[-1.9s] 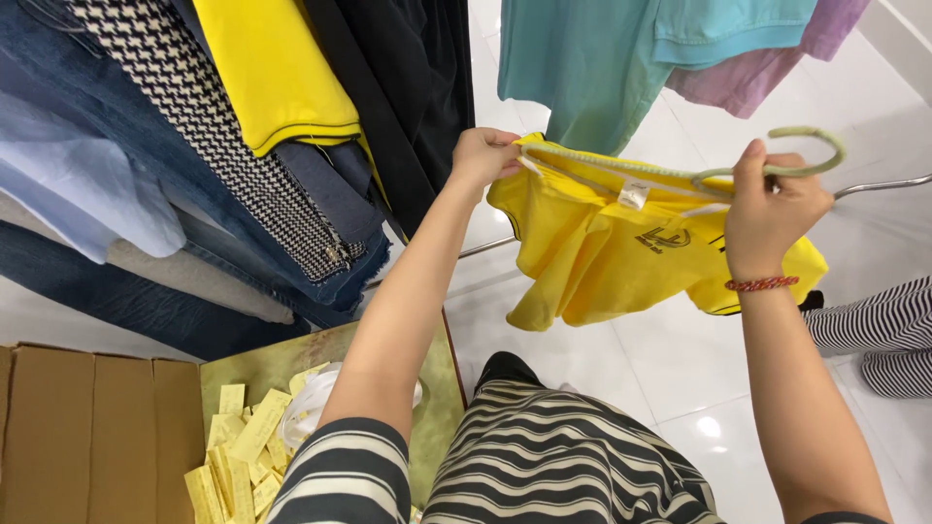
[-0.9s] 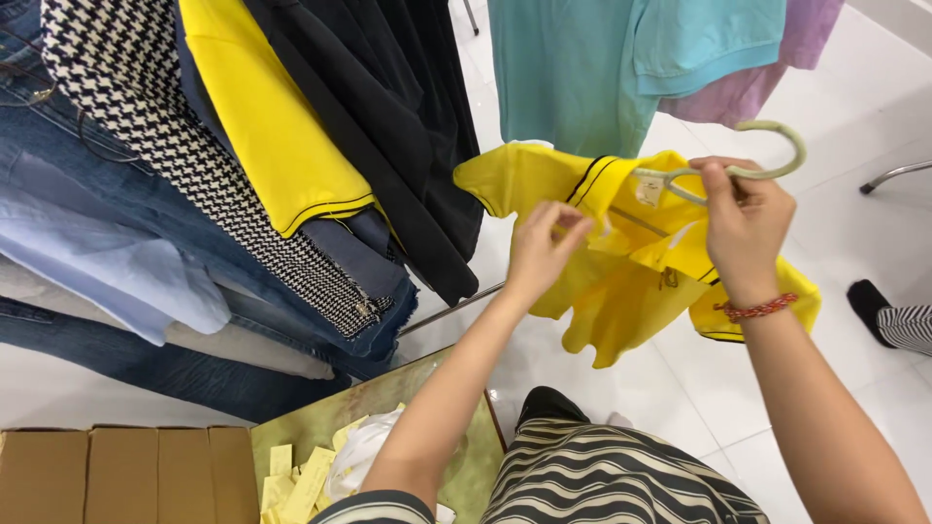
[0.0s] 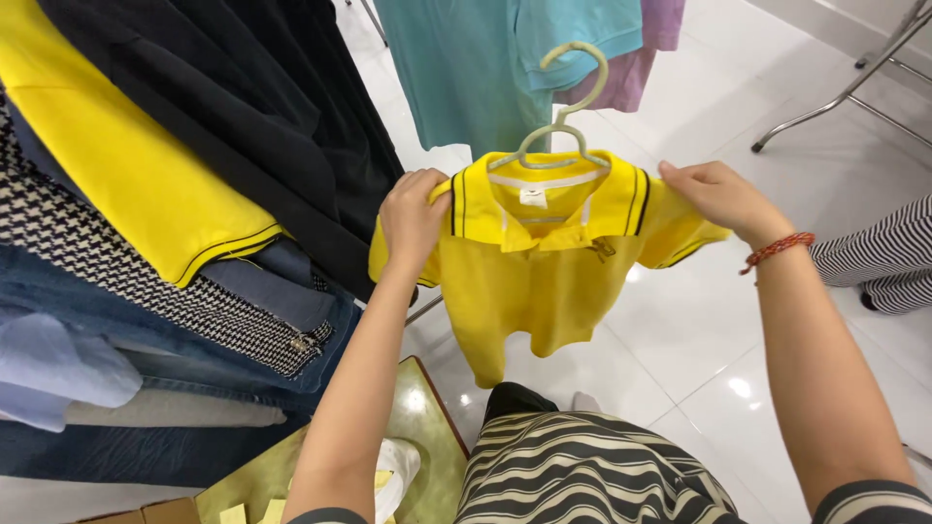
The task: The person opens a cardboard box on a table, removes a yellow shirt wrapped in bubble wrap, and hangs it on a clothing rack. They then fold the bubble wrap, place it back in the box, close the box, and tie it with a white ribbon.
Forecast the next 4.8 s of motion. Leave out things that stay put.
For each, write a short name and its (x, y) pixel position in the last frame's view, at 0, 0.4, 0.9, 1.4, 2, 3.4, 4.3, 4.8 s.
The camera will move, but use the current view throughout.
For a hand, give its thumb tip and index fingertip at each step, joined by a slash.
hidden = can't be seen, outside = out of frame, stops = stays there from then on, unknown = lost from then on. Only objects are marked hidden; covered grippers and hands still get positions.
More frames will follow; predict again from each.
yellow polo shirt: (539, 266) (538, 265) (535, 234) (615, 135) (578, 39) (542, 27) outside outside
pale green plastic hanger: (556, 131) (550, 133) (539, 103) outside outside outside outside outside
left hand: (441, 193)/(445, 193) (442, 197)/(445, 196) (438, 186)/(444, 176) (427, 65)/(424, 41) outside outside outside outside
right hand: (662, 165)/(674, 208) (663, 153)/(663, 167) (662, 165)/(660, 155) outside outside outside outside outside

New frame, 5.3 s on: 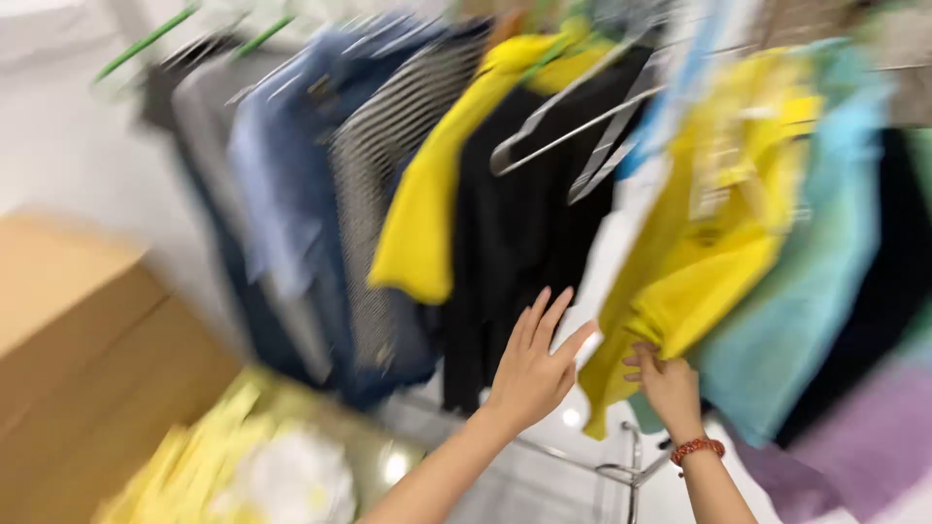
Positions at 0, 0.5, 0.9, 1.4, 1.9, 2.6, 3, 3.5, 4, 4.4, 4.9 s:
left hand: (568, 362)/(595, 330) outside outside outside unknown
right hand: (634, 351)/(633, 358) outside outside outside outside outside outside outside outside outside outside

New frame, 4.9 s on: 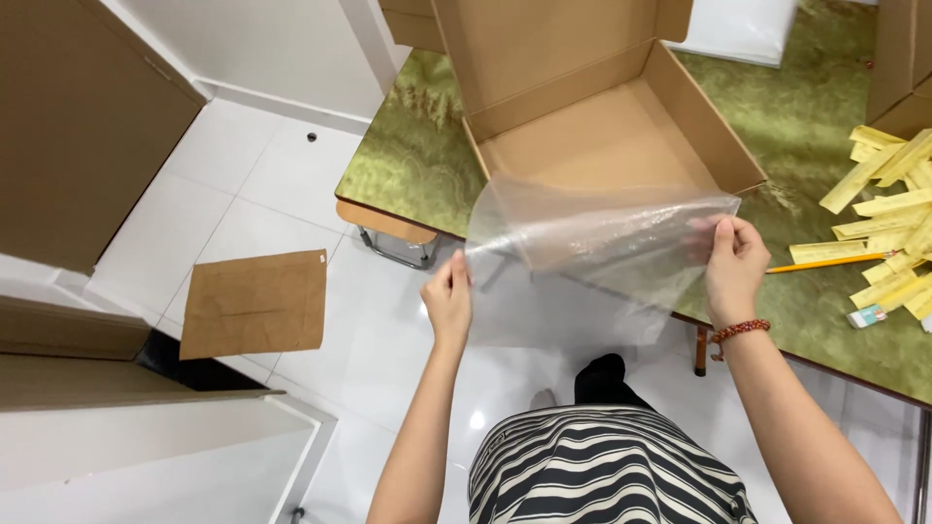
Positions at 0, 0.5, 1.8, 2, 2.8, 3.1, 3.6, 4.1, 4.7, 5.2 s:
clear plastic bag: (590, 255) (606, 236) (596, 234) (594, 230) (609, 225) (613, 231) (617, 240) (635, 229) (603, 186) (563, 218)
left hand: (458, 254)/(467, 288) (507, 219)/(494, 230) (487, 230)/(485, 226) (487, 224)/(484, 220) (485, 223)/(482, 231) (514, 255)/(510, 253) (515, 241)/(514, 237) (507, 195)/(516, 188) (485, 158)/(466, 121) (457, 183)/(461, 191)
right hand: (727, 223)/(712, 226) (722, 219)/(723, 221) (700, 218)/(696, 212) (708, 214)/(701, 207) (719, 159)/(739, 141) (731, 221)/(732, 224) (743, 209)/(731, 213) (793, 176)/(779, 177) (726, 140)/(725, 107) (651, 189)/(639, 197)

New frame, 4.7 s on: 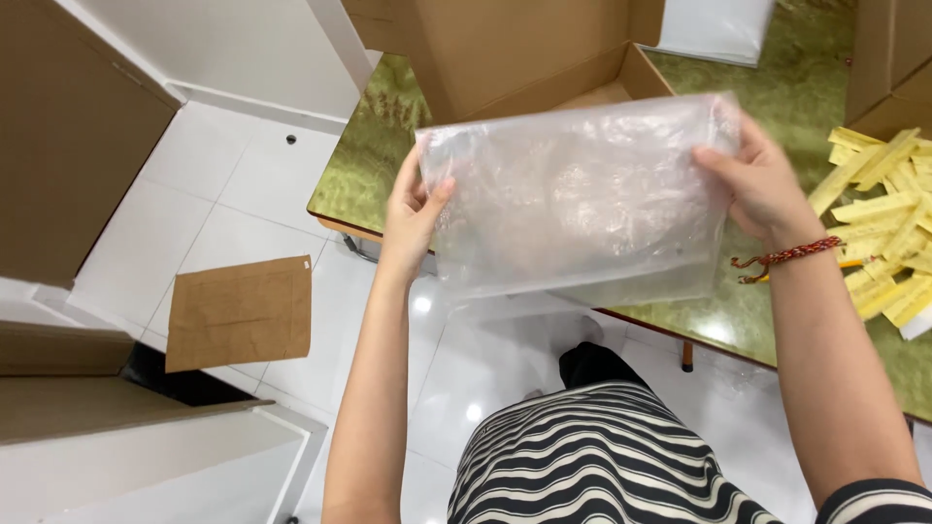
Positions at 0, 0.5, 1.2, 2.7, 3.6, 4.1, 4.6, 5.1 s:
clear plastic bag: (575, 201) (539, 227) (539, 224) (763, 137) outside outside outside outside
cardboard box with hinged lid: (539, 65) (539, 65) (539, 65) (539, 65) (539, 65) (539, 65) (541, 91) (550, 103)
left hand: (449, 180)/(429, 139) (429, 196)/(435, 203) (449, 258)/(451, 262) (613, 176)/(605, 166) (595, 143)/(587, 150) (587, 165)/(588, 159) (508, 176)/(509, 172) (498, 249)/(467, 225)
right hand: (698, 152)/(697, 117) (628, 197)/(616, 204) (622, 176)/(621, 181) (911, 153)/(913, 120) outside (752, 28)/(768, 2) outside outside/(672, 20)

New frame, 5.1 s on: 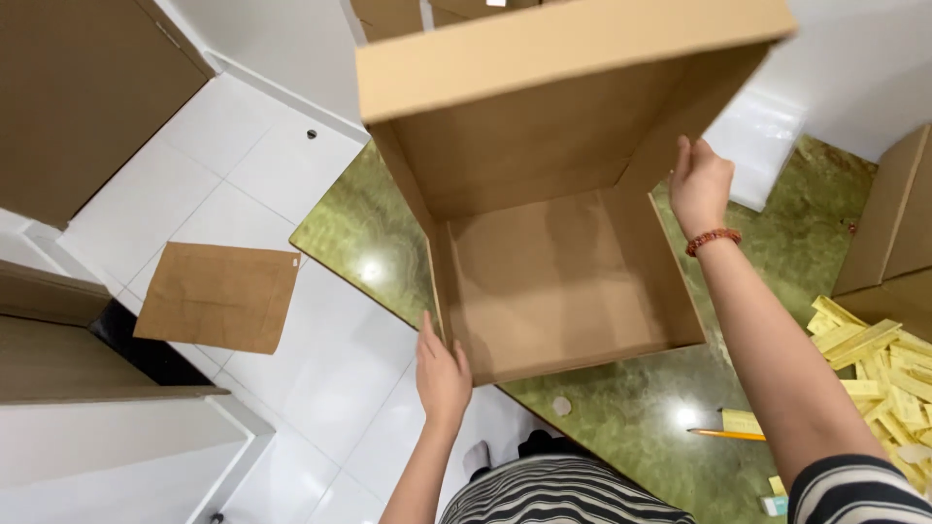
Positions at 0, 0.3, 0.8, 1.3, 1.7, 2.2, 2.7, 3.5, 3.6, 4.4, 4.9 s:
cardboard box with hinged lid: (546, 211) (579, 249) (602, 277) (587, 280) (593, 269) (599, 256) (651, 237) (651, 230) (649, 227) (651, 225) (644, 248)
left hand: (461, 345)/(435, 314) (443, 327)/(435, 309) (453, 295)/(464, 288) (443, 318)/(454, 312) (413, 303)/(431, 298) (467, 286)/(461, 259) (414, 197)/(456, 200) (415, 194)/(443, 181) (416, 193)/(443, 179) (442, 177)/(446, 134) (427, 187)/(466, 175)
right hand: (684, 139)/(684, 163) (703, 209)/(703, 220) (753, 364)/(792, 316) (709, 417)/(709, 380) (703, 420)/(722, 362) (727, 365)/(722, 333) (894, 273)/(875, 276) outside/(917, 222) outside/(916, 216) outside/(919, 231) outside/(882, 217)

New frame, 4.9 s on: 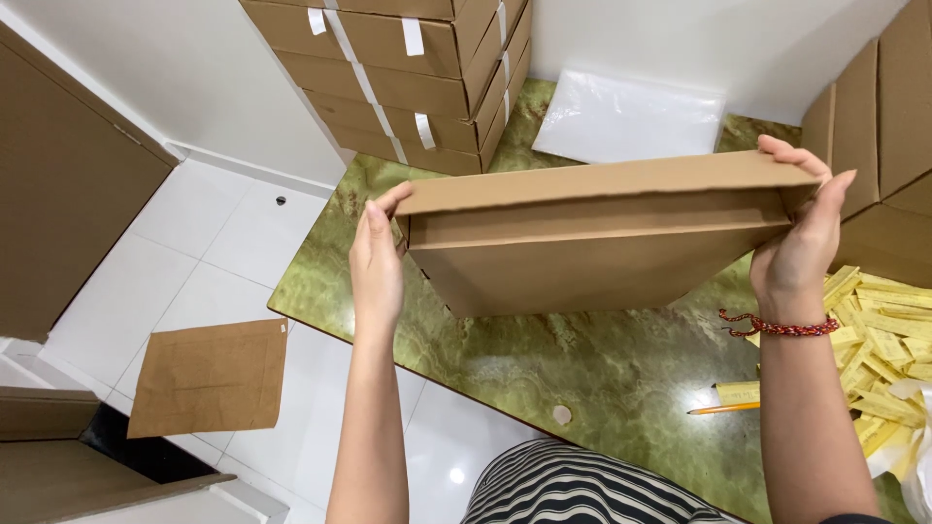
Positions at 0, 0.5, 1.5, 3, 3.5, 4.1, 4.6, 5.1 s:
cardboard box with hinged lid: (600, 233) (598, 267) outside outside outside outside hidden hidden
left hand: (374, 206)/(411, 191) (410, 284)/(396, 246) outside outside (795, 221)/(836, 151) (455, 210)/(464, 192) (421, 64)/(421, 31) (419, 8)/outside
right hand: (848, 174)/(779, 157) (793, 265)/(805, 220) outside outside outside (562, 166)/(569, 103) (487, 70)/(499, 31) (449, 49)/outside

